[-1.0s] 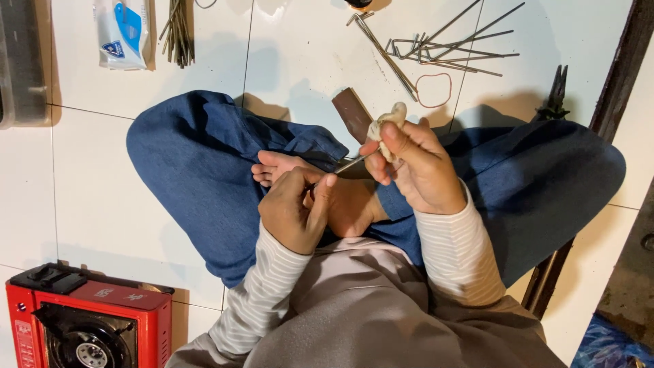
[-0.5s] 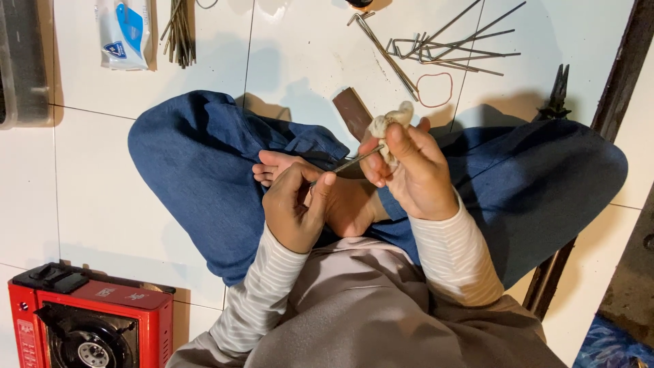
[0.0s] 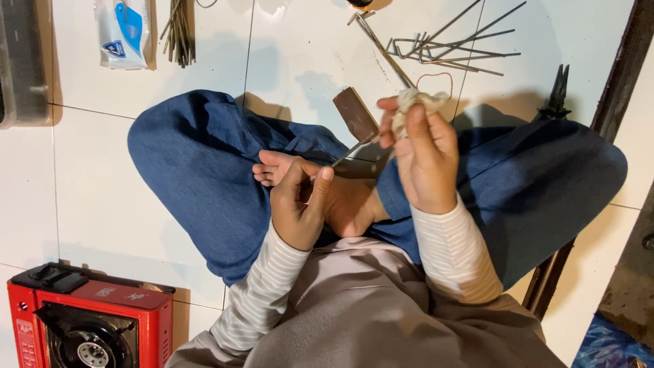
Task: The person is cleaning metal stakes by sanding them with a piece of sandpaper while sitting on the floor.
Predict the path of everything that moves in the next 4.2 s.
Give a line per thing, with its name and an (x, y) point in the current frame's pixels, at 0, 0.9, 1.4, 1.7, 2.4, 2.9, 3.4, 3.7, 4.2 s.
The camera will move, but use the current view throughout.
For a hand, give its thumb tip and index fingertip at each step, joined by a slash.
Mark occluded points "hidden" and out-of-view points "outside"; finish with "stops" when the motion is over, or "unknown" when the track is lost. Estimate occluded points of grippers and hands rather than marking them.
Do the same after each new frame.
bent metal stake: (353, 152) (359, 153) (320, 148) (316, 138) (380, 144) (393, 110) (378, 95) (382, 102) (386, 130)
crumpled white wipe: (417, 105) (395, 124) (442, 101) (372, 127) (399, 119) (388, 122) (361, 134) (378, 110) (411, 89)
left hand: (328, 166)/(326, 175) (342, 170)/(348, 171) (323, 154)/(320, 153) (322, 141)/(315, 148) (352, 169)/(365, 181) (365, 174)/(378, 185) (352, 160)/(359, 174) (352, 167)/(361, 177) (356, 190)/(366, 205)
right hand: (416, 108)/(387, 105) (379, 114)/(369, 125) (442, 90)/(441, 95) (372, 123)/(364, 122) (398, 114)/(391, 119) (399, 116)/(376, 113) (361, 129)/(343, 136) (379, 100)/(356, 113) (418, 74)/(395, 89)

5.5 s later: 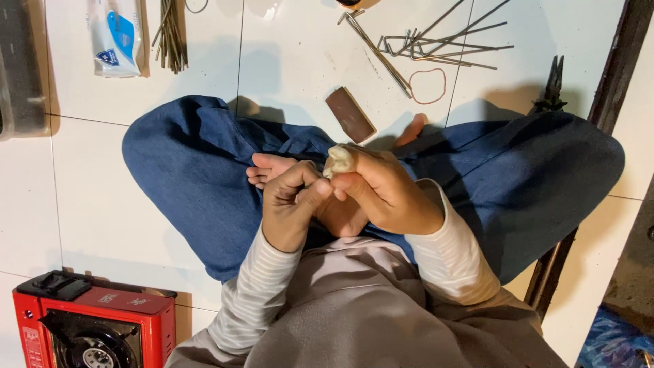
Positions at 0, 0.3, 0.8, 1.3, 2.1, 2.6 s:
bent metal stake: (327, 178) (312, 174) (223, 147) (316, 176) (417, 63) (391, 62)
crumpled white wipe: (339, 160) (327, 163) (514, 64) (498, 81) (475, 105) (475, 105)
left hand: (328, 178)/(318, 201) (305, 170)/(308, 199) (193, 129)/(226, 158) (298, 126)/(306, 156) (237, 11)/outside (340, 89)/(333, 66)
right hand: (336, 172)/(337, 188) (325, 175)/(319, 190) (501, 74)/(522, 95) (464, 77)/(468, 58) (411, 113)/(404, 97) (398, 114)/(391, 110)

